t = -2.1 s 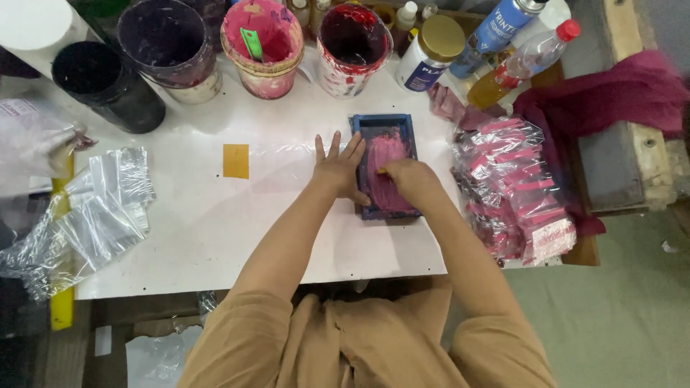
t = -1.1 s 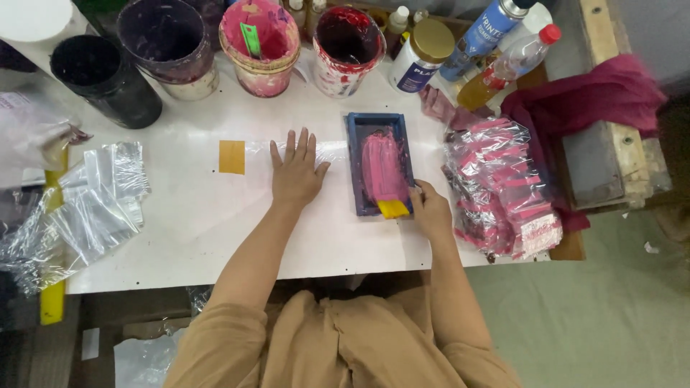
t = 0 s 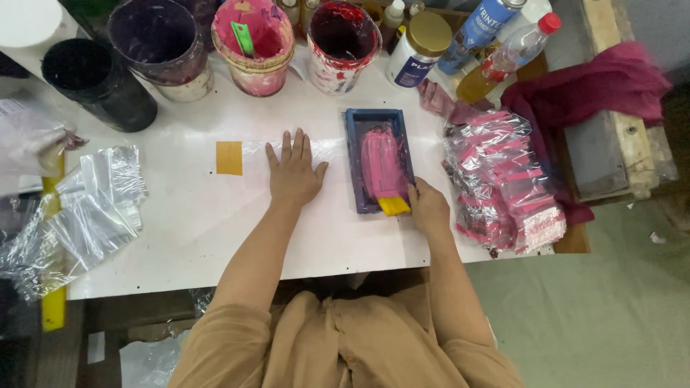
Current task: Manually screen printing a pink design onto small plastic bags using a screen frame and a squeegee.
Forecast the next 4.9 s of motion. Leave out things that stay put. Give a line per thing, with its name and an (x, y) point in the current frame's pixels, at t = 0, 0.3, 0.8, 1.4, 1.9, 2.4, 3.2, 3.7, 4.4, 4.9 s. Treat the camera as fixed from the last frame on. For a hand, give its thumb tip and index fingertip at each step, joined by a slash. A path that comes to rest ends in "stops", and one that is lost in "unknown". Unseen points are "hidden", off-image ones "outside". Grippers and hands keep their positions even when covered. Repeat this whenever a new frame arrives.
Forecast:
blue screen printing frame: (379, 161) (380, 161) (380, 159) (381, 159) (382, 158) (434, 146) (355, 158) (340, 158) (350, 154) (349, 155)
left hand: (326, 160)/(306, 138) (326, 160)/(306, 139) (325, 160)/(305, 138) (325, 160)/(305, 139) (326, 161)/(306, 139) (325, 157)/(308, 137) (314, 156)/(313, 139) (310, 153)/(308, 141) (319, 162)/(319, 141) (320, 161)/(320, 143)
right hand: (408, 187)/(410, 181) (407, 186)/(409, 181) (408, 186)/(410, 180) (408, 186)/(410, 178) (409, 184)/(411, 178) (453, 185)/(448, 181) (382, 187)/(385, 177) (368, 184)/(373, 173) (376, 180)/(379, 171) (375, 181)/(379, 173)

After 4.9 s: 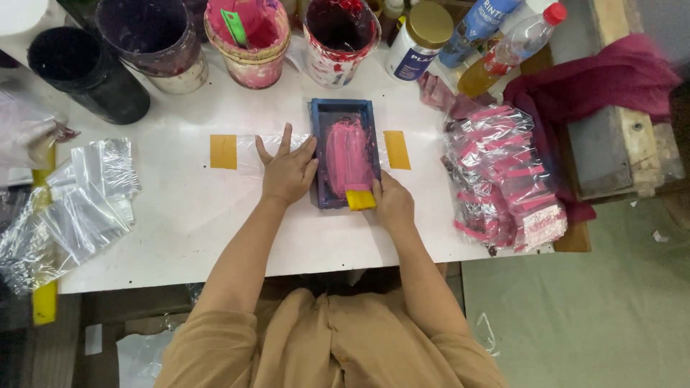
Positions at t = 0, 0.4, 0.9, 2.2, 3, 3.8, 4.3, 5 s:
yellow squeegee: (360, 198) (360, 198) (360, 198) (360, 198) (360, 198) (360, 198) (354, 179) (343, 162)
left hand: (316, 159)/(317, 141) (319, 162)/(317, 140) (322, 164)/(321, 143) (318, 161)/(319, 140) (328, 203)/(321, 143) (335, 208)/(319, 142) stops
right hand: (373, 180)/(377, 171) (372, 179)/(377, 170) (375, 181)/(380, 169) (378, 182)/(378, 175) (379, 182)/(380, 176) (382, 183)/(384, 176) (364, 176)/(362, 171) (359, 161)/(349, 158)

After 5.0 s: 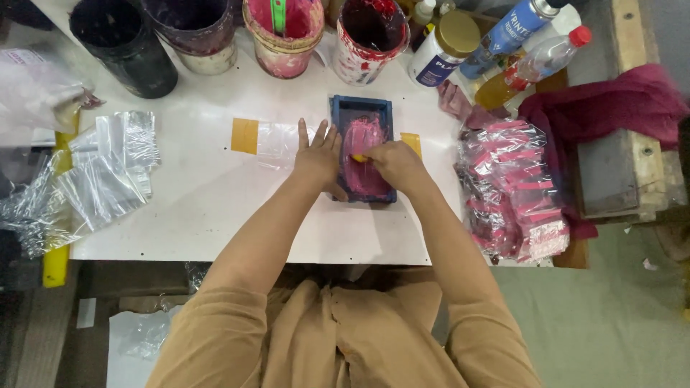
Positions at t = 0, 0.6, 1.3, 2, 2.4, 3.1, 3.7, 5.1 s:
yellow squeegee: (360, 157) (380, 173) (362, 135) (368, 130) (362, 130) (364, 184) (362, 125) (373, 199)
left hand: (346, 201)/(339, 136) (349, 201)/(339, 136) (349, 200)/(339, 137) (348, 202)/(339, 137) (349, 202)/(339, 138) (348, 203)/(338, 137) (348, 199)/(339, 138) (324, 140)/(312, 121)
right hand: (374, 159)/(365, 155) (392, 167)/(379, 164) (374, 138)/(366, 138) (382, 134)/(380, 133) (372, 132)/(372, 136) (378, 184)/(380, 187) (374, 126)/(372, 133) (391, 184)/(396, 177)

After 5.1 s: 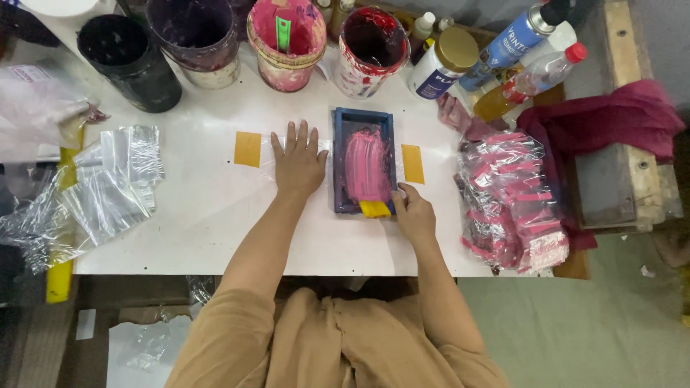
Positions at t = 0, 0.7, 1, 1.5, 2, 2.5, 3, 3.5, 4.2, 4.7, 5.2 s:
blue screen printing frame: (363, 162) (366, 161) (367, 161) (365, 159) (366, 160) (407, 156) (385, 162) (326, 156) (327, 154) (330, 158) (334, 160)
left hand: (327, 150)/(315, 131) (327, 151)/(315, 131) (328, 151)/(315, 131) (328, 151)/(314, 131) (327, 151)/(315, 131) (327, 149)/(314, 126) (311, 167)/(310, 154) (299, 185)/(289, 163) (297, 192)/(292, 166) (304, 203)/(292, 167) (316, 213)/(302, 168)
right hand: (393, 193)/(398, 186) (392, 193)/(396, 188) (393, 192)/(396, 187) (392, 192)/(395, 187) (393, 192)/(394, 188) (427, 198)/(429, 195) (408, 203)/(411, 196) (346, 189)/(353, 179) (348, 191)/(356, 176) (349, 203)/(358, 182) (359, 201)/(364, 181)

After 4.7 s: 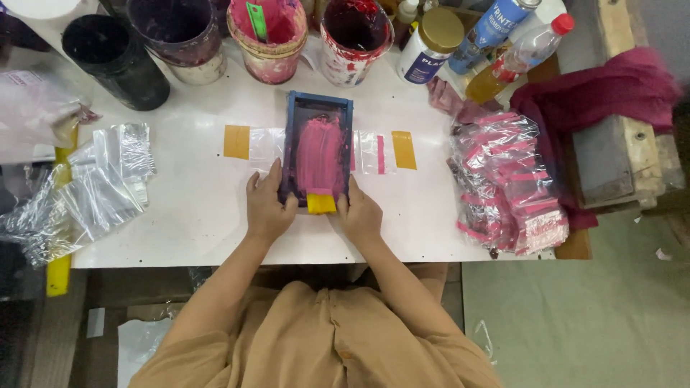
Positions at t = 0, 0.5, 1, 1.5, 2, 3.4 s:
left hand: (294, 197)/(280, 162) (306, 206)/(290, 162) (302, 204)/(294, 166) stops
right hand: (339, 195)/(347, 174) (349, 192)/(354, 173) (351, 200)/(355, 181) (350, 196)/(354, 176) (353, 196)/(359, 178) (349, 191)/(354, 175)

